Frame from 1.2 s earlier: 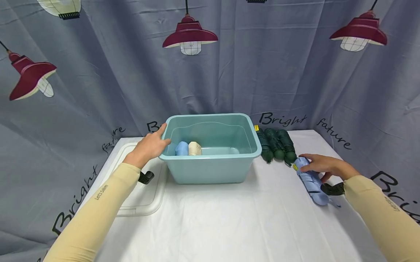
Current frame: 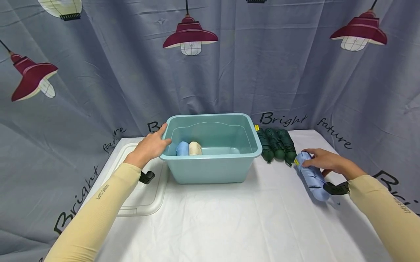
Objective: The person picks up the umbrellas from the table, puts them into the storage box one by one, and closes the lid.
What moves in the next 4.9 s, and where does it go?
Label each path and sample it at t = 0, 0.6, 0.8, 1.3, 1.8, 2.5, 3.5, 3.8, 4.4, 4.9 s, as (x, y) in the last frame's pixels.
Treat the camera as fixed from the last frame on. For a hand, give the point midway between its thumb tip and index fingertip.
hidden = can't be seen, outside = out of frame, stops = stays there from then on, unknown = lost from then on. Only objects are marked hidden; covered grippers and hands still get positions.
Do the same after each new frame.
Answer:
light blue folded umbrella with dark stripes: (312, 176) (311, 168) (308, 164) (300, 154) (289, 144) (266, 130) (223, 132) (218, 137) (212, 146) (210, 149)
right hand: (308, 159) (307, 149) (304, 146) (294, 135) (283, 124) (262, 111) (220, 117) (214, 125) (211, 142) (211, 147)

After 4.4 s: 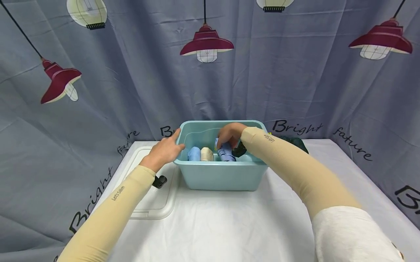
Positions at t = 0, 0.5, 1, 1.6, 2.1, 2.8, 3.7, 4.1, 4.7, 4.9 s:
right hand: (224, 148) (223, 153) (223, 152) (220, 150) (222, 150) (218, 151) (223, 141) (232, 133) (256, 121) (264, 119)

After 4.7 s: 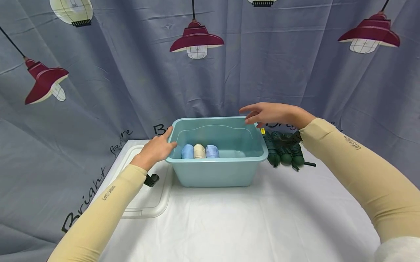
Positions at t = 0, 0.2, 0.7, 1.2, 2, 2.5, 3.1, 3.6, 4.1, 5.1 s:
right hand: (247, 117) (254, 116) (271, 117) (287, 120) (295, 127) (296, 129) (298, 129) (297, 131) (298, 131) (296, 135)

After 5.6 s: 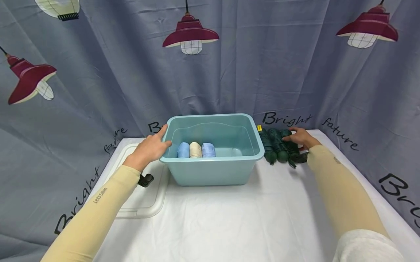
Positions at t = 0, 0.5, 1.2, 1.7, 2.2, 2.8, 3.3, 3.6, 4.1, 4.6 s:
dark green folded umbrella: (291, 147) (291, 147) (292, 147) (297, 145) (298, 140) (283, 130) (268, 121) (256, 122) (240, 127) (232, 136)
right hand: (292, 134) (293, 134) (295, 135) (300, 132) (302, 126) (286, 112) (269, 104) (257, 104) (238, 111) (228, 124)

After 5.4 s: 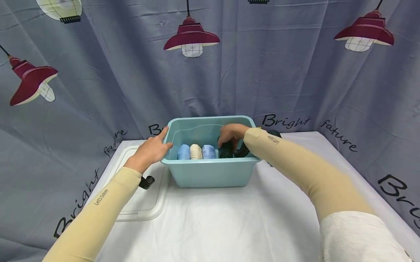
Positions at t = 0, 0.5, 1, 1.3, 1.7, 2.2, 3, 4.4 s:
right hand: (225, 147) (224, 151) (223, 152) (222, 152) (220, 148) (220, 139) (233, 126) (272, 116)

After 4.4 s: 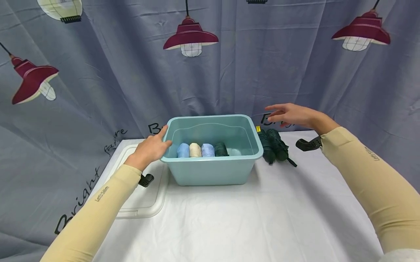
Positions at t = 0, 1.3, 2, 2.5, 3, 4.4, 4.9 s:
dark green folded umbrella: (278, 146) (278, 146) (278, 146) (278, 146) (280, 146) (284, 143) (281, 137)
right hand: (270, 115) (283, 126) (283, 133) (281, 135) (282, 136) (289, 131) (285, 124)

